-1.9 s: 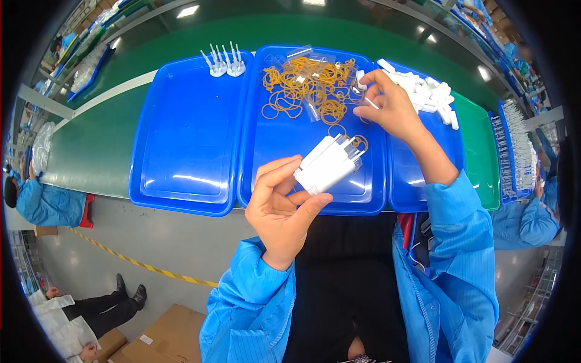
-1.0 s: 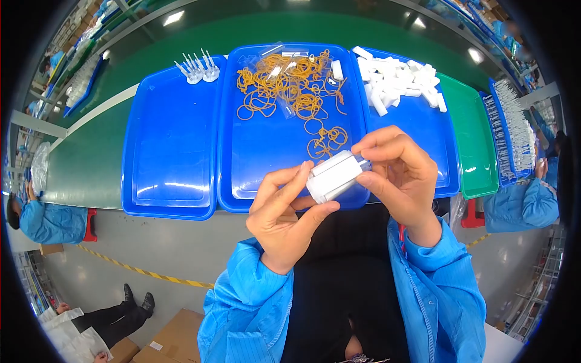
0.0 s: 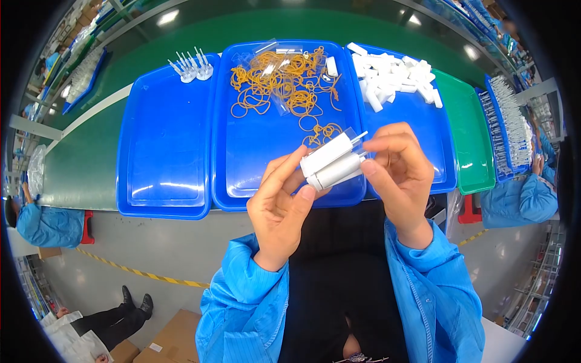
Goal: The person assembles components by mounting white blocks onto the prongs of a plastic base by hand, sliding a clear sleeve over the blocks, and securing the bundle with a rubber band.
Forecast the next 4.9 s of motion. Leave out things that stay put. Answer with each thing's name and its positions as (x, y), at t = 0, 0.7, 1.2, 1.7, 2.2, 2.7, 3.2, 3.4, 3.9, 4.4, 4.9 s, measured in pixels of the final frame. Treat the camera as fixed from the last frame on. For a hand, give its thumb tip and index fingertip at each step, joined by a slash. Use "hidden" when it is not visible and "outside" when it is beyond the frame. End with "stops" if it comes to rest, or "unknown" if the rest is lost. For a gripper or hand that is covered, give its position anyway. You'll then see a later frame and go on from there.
bundle of white blocks on pronged base: (332, 162) (339, 159) (334, 164) (332, 170) (328, 171) (326, 173) (326, 168) (324, 167) (325, 162) (332, 160) (338, 163)
clear plastic sleeve: hidden hidden hidden hidden hidden hidden hidden hidden (385, 164) (372, 162) (356, 161)
left hand: (317, 187)/(302, 146) (327, 190)/(314, 154) (335, 188)/(314, 153) (334, 193)/(314, 155) (335, 191)/(317, 167) (326, 190)/(332, 183) (328, 186)/(335, 175) (325, 187)/(331, 174) (325, 182)/(319, 157) (333, 179)/(326, 156) (341, 183)/(334, 160)
right hand: (365, 164)/(369, 145) (371, 152)/(378, 129) (365, 149)/(351, 135) (345, 188)/(344, 144) (358, 180)/(359, 167) (350, 180)/(353, 181) (353, 169)/(351, 169) (351, 173)/(347, 174) (393, 128)/(373, 131) (392, 132)/(372, 125) (409, 135)/(402, 144)

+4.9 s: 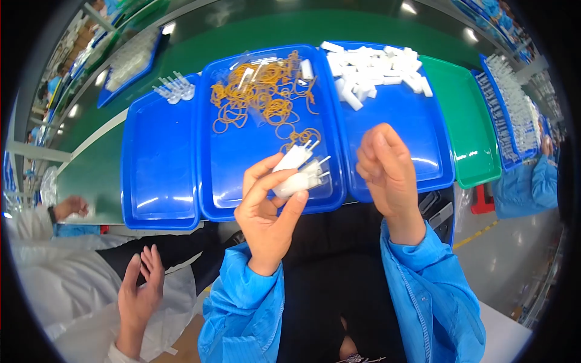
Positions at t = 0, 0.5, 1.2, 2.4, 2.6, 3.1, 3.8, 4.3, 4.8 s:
bundle of white blocks on pronged base: (298, 172) (232, 191) (211, 196) (221, 201) (223, 202) (229, 204) (231, 208) (253, 192) (251, 196)
clear plastic sleeve: (306, 171) (268, 174) hidden (254, 203) (253, 206) (256, 207) (268, 202) (281, 186) (284, 183)
left hand: (303, 192)/(292, 170) (250, 211)/(231, 192) (229, 216)/(211, 197) (242, 219)/(222, 199) (245, 220)/(226, 202) (249, 220)/(231, 204) (248, 252)/(262, 257) (263, 229)/(267, 227) (245, 251)/(249, 244)
right hand: (376, 134)/(369, 145) (287, 170)/(281, 148) unknown

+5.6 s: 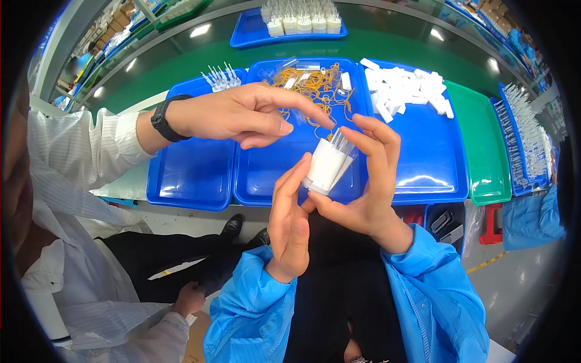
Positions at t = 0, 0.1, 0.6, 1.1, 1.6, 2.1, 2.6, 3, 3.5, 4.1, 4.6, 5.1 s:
bundle of white blocks on pronged base: (328, 165) (328, 165) (327, 168) (286, 166) (280, 172) (287, 177) (307, 177) (306, 173) (303, 174) (300, 179) stops
clear plastic sleeve: (340, 170) (340, 169) (339, 172) (295, 173) hidden hidden hidden hidden hidden hidden hidden hidden
clear plastic sleeve: hidden hidden hidden hidden hidden (347, 79) (350, 158) (343, 177) (335, 176) (352, 160) (340, 169) (337, 170)
left hand: (293, 222)/(301, 159) (291, 222)/(300, 159) (295, 215)/(300, 162) (270, 187)/(261, 158) (263, 186)/(264, 163) (295, 193)/(280, 172) (314, 193)/(304, 178) (311, 189)/(301, 174) (303, 188)/(296, 167) (308, 192)/(297, 173) stops
right hand: (322, 184)/(348, 133) (323, 184)/(345, 138) (317, 189)/(342, 147) (362, 117)/(357, 88) (337, 80)/(332, 75) (347, 86)/(342, 75) (354, 166)/(345, 149) (350, 185)/(344, 163) (341, 188)/(338, 168) (358, 162)/(365, 138) (343, 173)/(348, 149) (340, 176)/(347, 153)

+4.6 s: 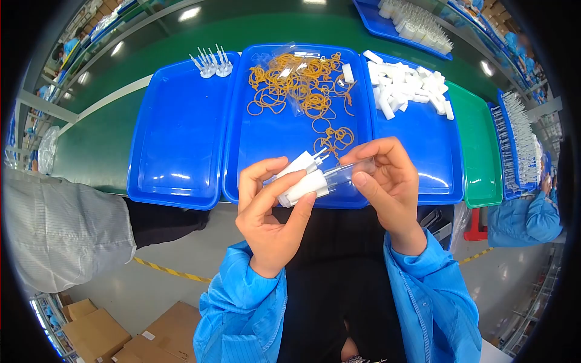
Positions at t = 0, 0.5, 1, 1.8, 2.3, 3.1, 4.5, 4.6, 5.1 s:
bundle of white blocks on pronged base: (302, 180) (304, 184) (303, 184) (321, 165) (309, 159) (293, 162) (326, 177) stops
clear plastic sleeve: (350, 172) (346, 174) (344, 172) (330, 166) (319, 163) hidden hidden hidden hidden
clear plastic sleeve: hidden hidden hidden hidden hidden hidden (372, 195) (380, 174) (372, 161)
left hand: (311, 194)/(303, 173) (312, 196)/(304, 178) (309, 197)/(308, 179) (322, 187)/(289, 157) (313, 180)/(279, 153) (289, 180)/(275, 163) (331, 186)/(325, 164) (329, 186)/(323, 164) (334, 190)/(329, 166)
right hand: (354, 177)/(359, 150) (350, 181)/(358, 155) (350, 178)/(356, 154) (312, 188)/(350, 127) (309, 184)/(329, 129) (314, 65)/(311, 55) (365, 201)/(371, 180) (376, 187)/(381, 162) (387, 163)/(391, 138)

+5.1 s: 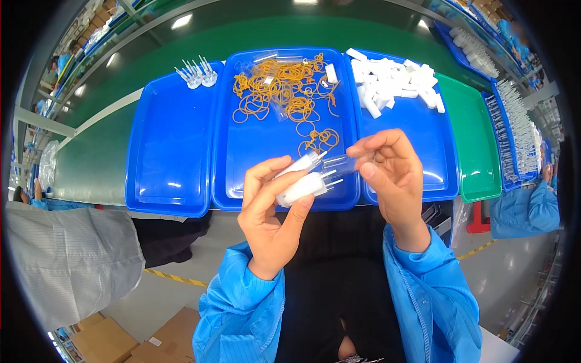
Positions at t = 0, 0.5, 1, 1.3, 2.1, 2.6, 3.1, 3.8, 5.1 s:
bundle of white blocks on pronged base: (302, 180) (297, 177) (295, 183) (295, 185) (309, 171) (315, 166) (310, 172) (338, 202) (226, 165)
clear plastic sleeve: (348, 163) (341, 169) (337, 170) (336, 172) (330, 152) (322, 166) (317, 179) hidden hidden
left hand: (311, 194)/(304, 171) (307, 191)/(299, 166) (307, 195)/(300, 174) (305, 197)/(303, 176) (314, 187)/(306, 159) (321, 182)/(289, 157) (318, 192)/(280, 155) (337, 221)/(325, 185) (205, 172)/(226, 148)
right hand: (364, 165)/(368, 139) (355, 173)/(360, 147) (351, 177)/(358, 151) (349, 178)/(358, 152) (303, 197)/(350, 125) (309, 186)/(335, 142) (329, 186)/(367, 124) (357, 203)/(389, 175) (326, 157)/(325, 146)

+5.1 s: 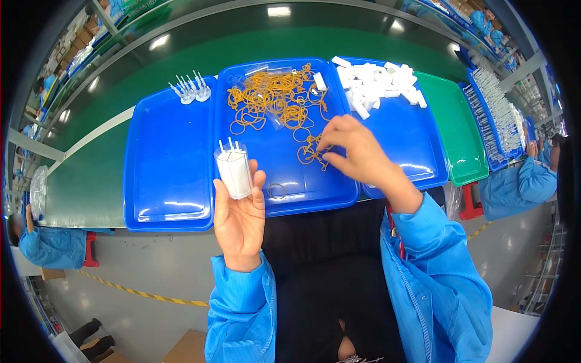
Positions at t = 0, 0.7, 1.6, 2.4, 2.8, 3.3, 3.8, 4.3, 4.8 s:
bundle of white blocks on pronged base: (234, 172) (220, 173) (276, 174) (299, 170) (318, 171) (348, 187) (409, 173) (436, 88) (409, 56)
rubber band: (276, 191) (276, 191) hidden (331, 178) (321, 171) (327, 191) hidden hidden hidden
left hand: (214, 181)/(232, 156) (198, 181)/(228, 157) (250, 177)/(270, 158) (272, 185)/(286, 152) (319, 187)/(315, 168) (308, 188)/(318, 157) (361, 181)/(360, 154) (317, 168)/(311, 148) (200, 118)/(195, 113)
right hand: (326, 158)/(325, 148) (281, 182)/(282, 174) (333, 160)/(341, 136) (376, 159)/(359, 156) (330, 195)/(319, 147) (332, 225)/(337, 151) (384, 183)/(397, 155) (431, 86)/(436, 86) (407, 51)/(418, 45)

